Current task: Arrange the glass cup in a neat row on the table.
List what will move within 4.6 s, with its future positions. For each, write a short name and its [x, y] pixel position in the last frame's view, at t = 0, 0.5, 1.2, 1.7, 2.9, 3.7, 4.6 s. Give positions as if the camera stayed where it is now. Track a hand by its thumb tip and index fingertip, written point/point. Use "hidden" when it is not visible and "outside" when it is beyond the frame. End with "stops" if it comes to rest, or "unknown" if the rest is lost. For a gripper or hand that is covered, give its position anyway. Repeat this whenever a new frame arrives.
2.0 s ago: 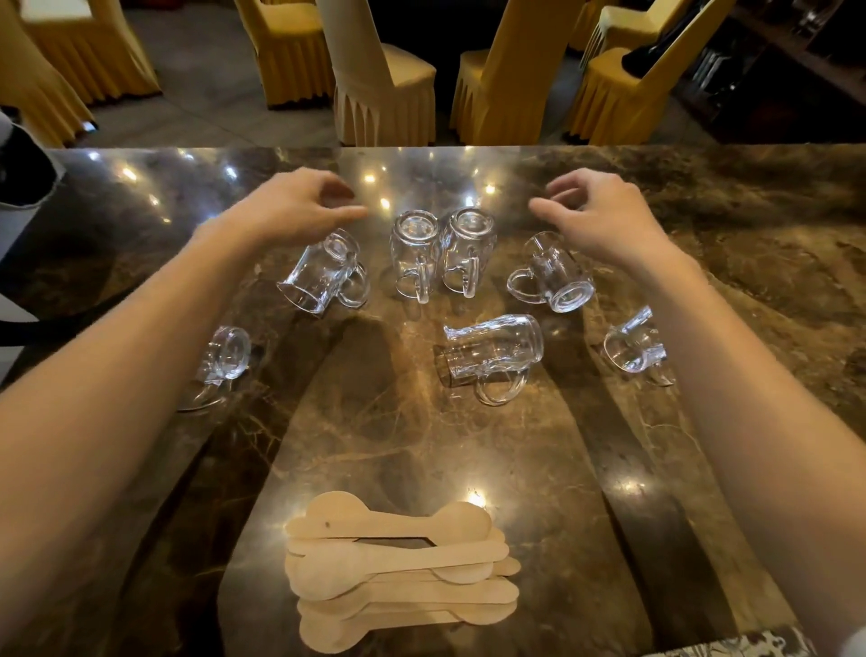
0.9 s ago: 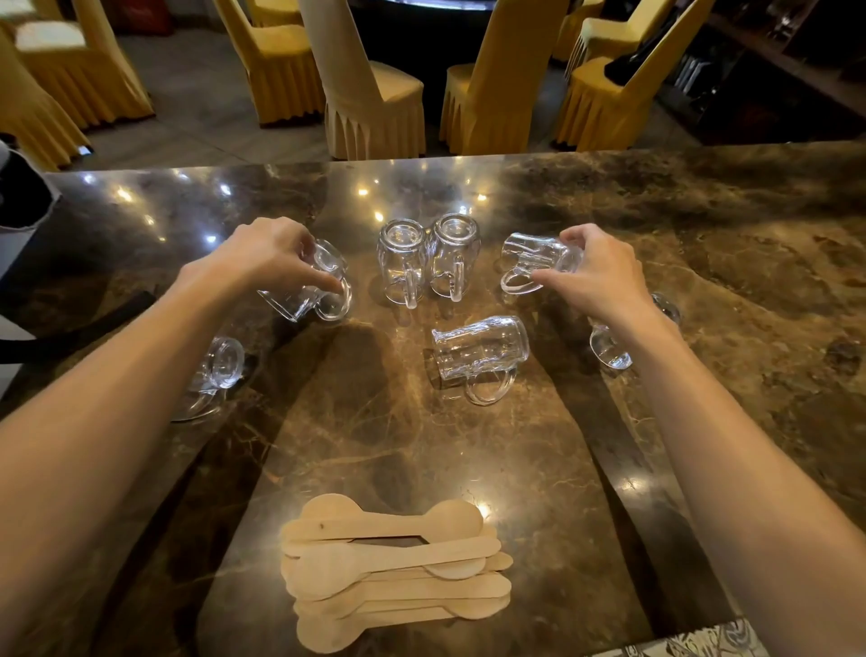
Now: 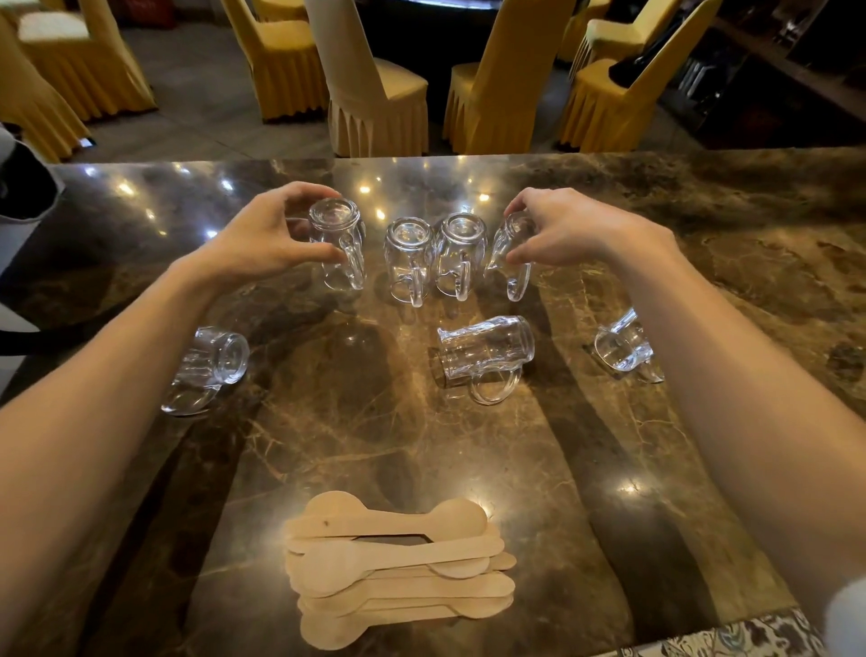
small glass cup with handle: [212, 359] [212, 359] [212, 359] [212, 359] [197, 375] [253, 267] [300, 262]
small glass cup with handle: [338, 244] [354, 254] [357, 259] stops
small glass cup with handle: [487, 348] [487, 348] [487, 348] [487, 348] [486, 351] [584, 217] [565, 250]
left hand: [342, 264]/[343, 202] [354, 269]/[359, 212] [353, 277]/[363, 220] [297, 268]/[313, 204] [237, 384]/[239, 320] [249, 258]/[246, 209] [300, 262]/[301, 218]
right hand: [504, 256]/[506, 211] [501, 255]/[499, 210] [497, 255]/[497, 207] [522, 250]/[534, 203] [501, 381]/[504, 318] [579, 232]/[604, 153] [550, 256]/[567, 202]

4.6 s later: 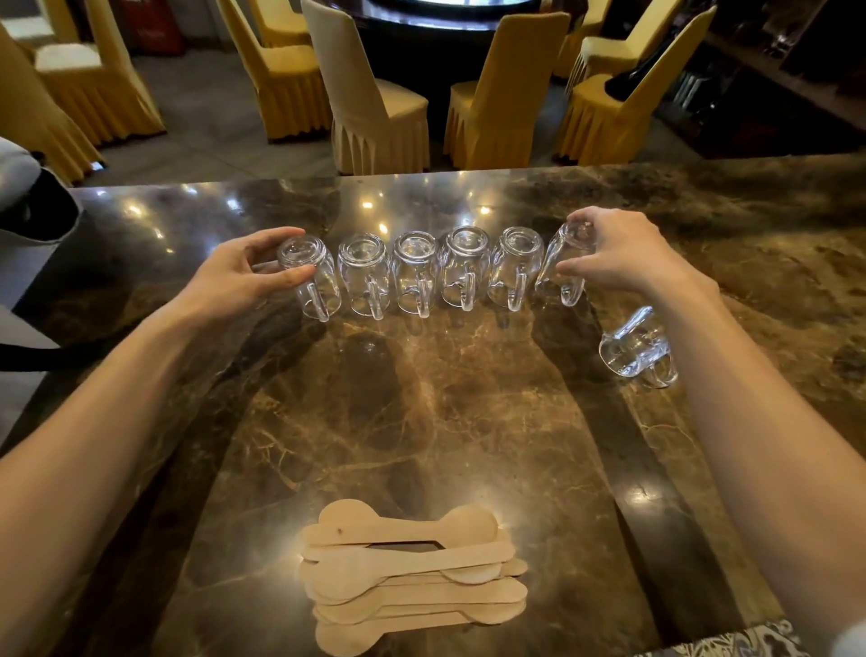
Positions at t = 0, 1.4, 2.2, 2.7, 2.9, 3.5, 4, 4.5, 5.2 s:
small glass cup with handle: [636, 343] [636, 343] [662, 350] [661, 340] [660, 326] [636, 258] [611, 260] [613, 262] [606, 269]
left hand: [311, 276]/[311, 235] [346, 400]/[322, 347] [358, 414]/[342, 365] [352, 413]/[343, 365] [351, 411]/[342, 366] [352, 413]/[343, 368] [353, 411]/[343, 368] [354, 406]/[343, 368] [284, 472]/[306, 431]
right hand: [553, 266]/[568, 213] [651, 285]/[669, 271] [669, 349]/[649, 303] [669, 341]/[649, 309] [657, 319]/[652, 296] [604, 255]/[630, 215] [580, 263]/[603, 224] [588, 278]/[630, 212] [510, 468]/[544, 395]

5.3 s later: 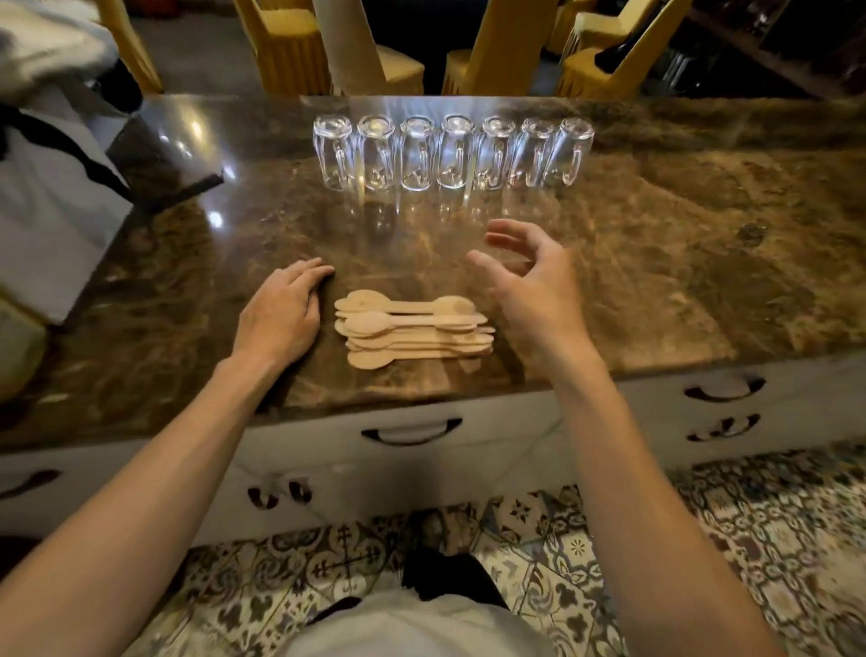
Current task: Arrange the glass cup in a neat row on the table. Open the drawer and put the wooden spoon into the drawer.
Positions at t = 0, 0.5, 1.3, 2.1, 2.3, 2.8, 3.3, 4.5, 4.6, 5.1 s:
bunch of wooden spoons: [413, 329] [413, 329] [413, 329] [413, 329] [413, 329] [413, 329] [413, 329] [400, 338] [397, 338] [386, 334]
white drawer with dark handle: [411, 433] [411, 433] [411, 455] [434, 644] outside outside stops
left hand: [312, 286]/[328, 262] [306, 330]/[314, 299] stops
right hand: [470, 252]/[486, 224] [508, 395]/[486, 392] [451, 442]/[433, 453] [480, 637]/[462, 650] outside outside/[540, 640] [371, 366]/[385, 331] [392, 356]/[399, 331] [391, 355]/[400, 331] [381, 349]/[388, 317]

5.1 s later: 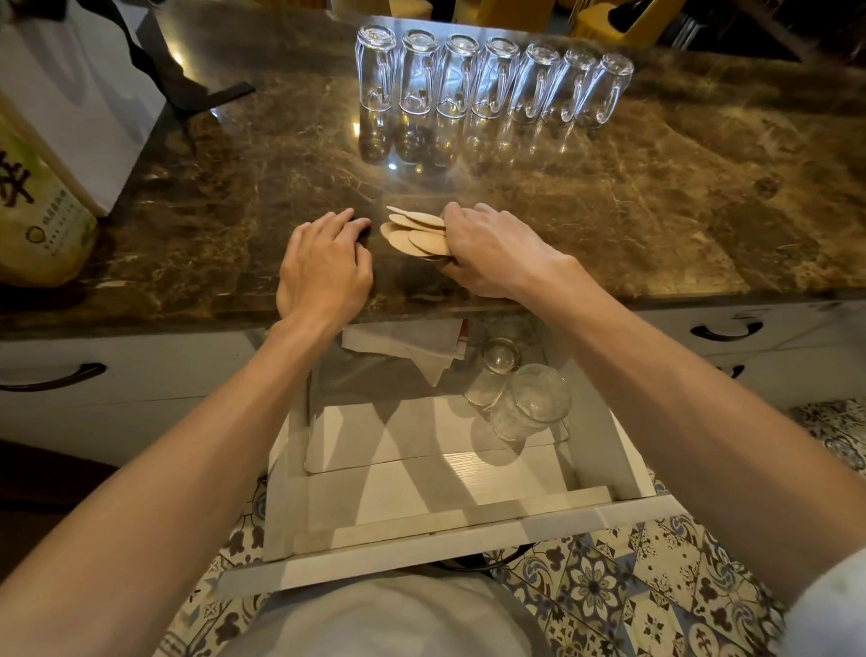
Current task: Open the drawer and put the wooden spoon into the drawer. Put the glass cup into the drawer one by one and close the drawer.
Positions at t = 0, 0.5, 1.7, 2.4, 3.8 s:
bunch of wooden spoons: [444, 238] [405, 394] [517, 482] [531, 464] [531, 464]
left hand: [361, 239]/[361, 210] [360, 238]/[360, 211] [360, 239]/[362, 211] [361, 235]/[363, 206] [395, 68]/[384, 72]
right hand: [435, 256]/[441, 227] [400, 416]/[402, 390] [533, 485]/[525, 485] [504, 384]/[489, 384] [413, 69]/[412, 83]

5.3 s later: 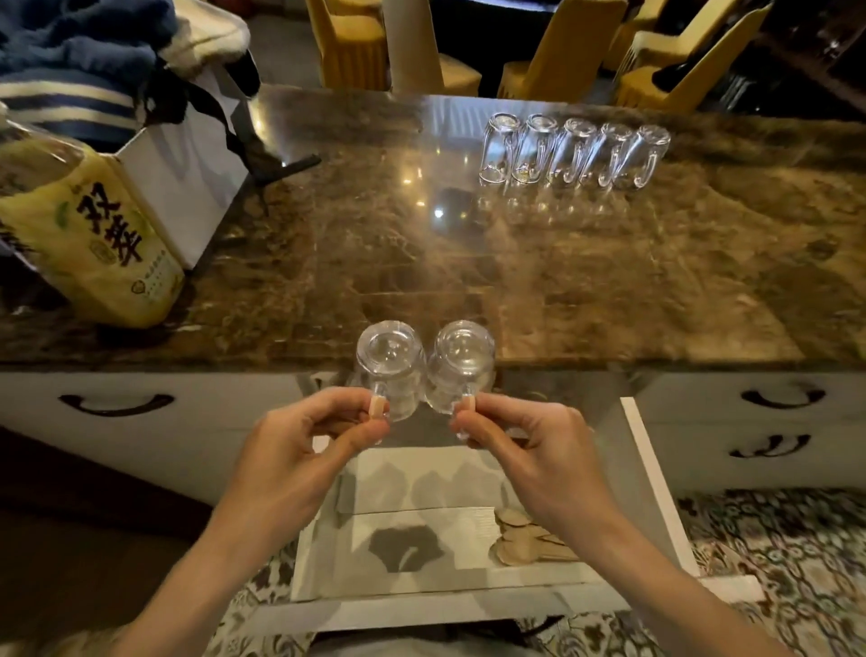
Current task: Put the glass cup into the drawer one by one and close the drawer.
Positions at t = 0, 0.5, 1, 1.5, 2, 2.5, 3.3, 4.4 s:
small glass cup with handle: [391, 368] [413, 432] [395, 402] [376, 402] stops
small glass cup with handle: [460, 367] [459, 427] [433, 406] [415, 409] stops
left hand: [385, 432]/[391, 408] [416, 474]/[411, 463] [398, 433]/[395, 433] [382, 425]/[379, 428] [385, 428]/[380, 428] [454, 357]/[453, 375] [512, 159]/[504, 157] [510, 160]/[500, 156]
right hand: [458, 418]/[445, 420] [455, 461]/[447, 467] [427, 435]/[425, 448] [410, 434]/[407, 445] [403, 438]/[404, 443] [454, 385]/[458, 392] [542, 156]/[544, 165] [521, 156]/[514, 167]

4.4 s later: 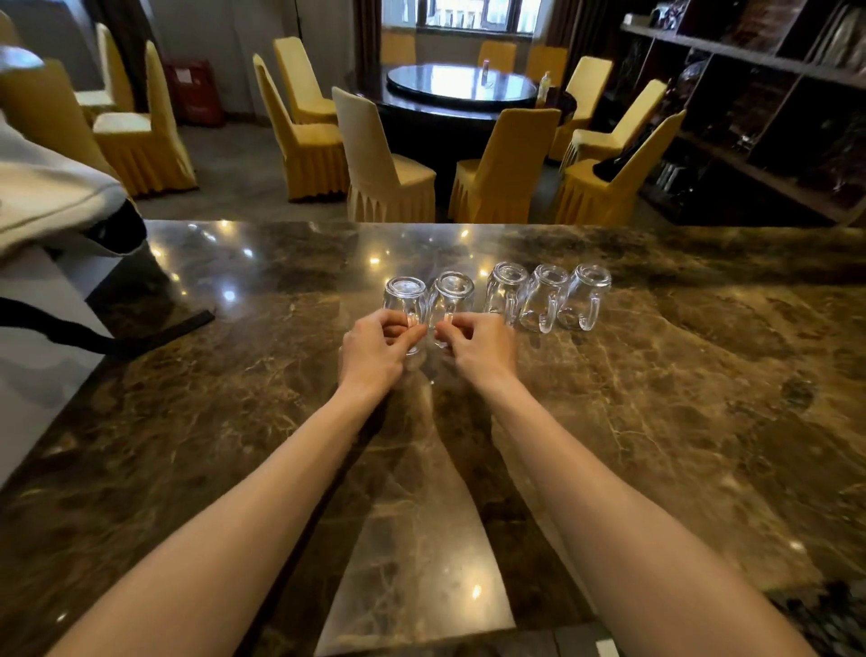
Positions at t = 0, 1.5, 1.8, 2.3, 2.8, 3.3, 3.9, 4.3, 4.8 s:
small glass cup with handle: [405, 309] outside outside outside outside outside outside stops
small glass cup with handle: [451, 305] outside outside outside outside outside stops
left hand: [427, 326]/[414, 321] outside outside outside outside outside outside outside [484, 403]/[488, 406]
right hand: [440, 320]/[435, 329] outside outside outside outside outside outside outside [525, 416]/[525, 413]

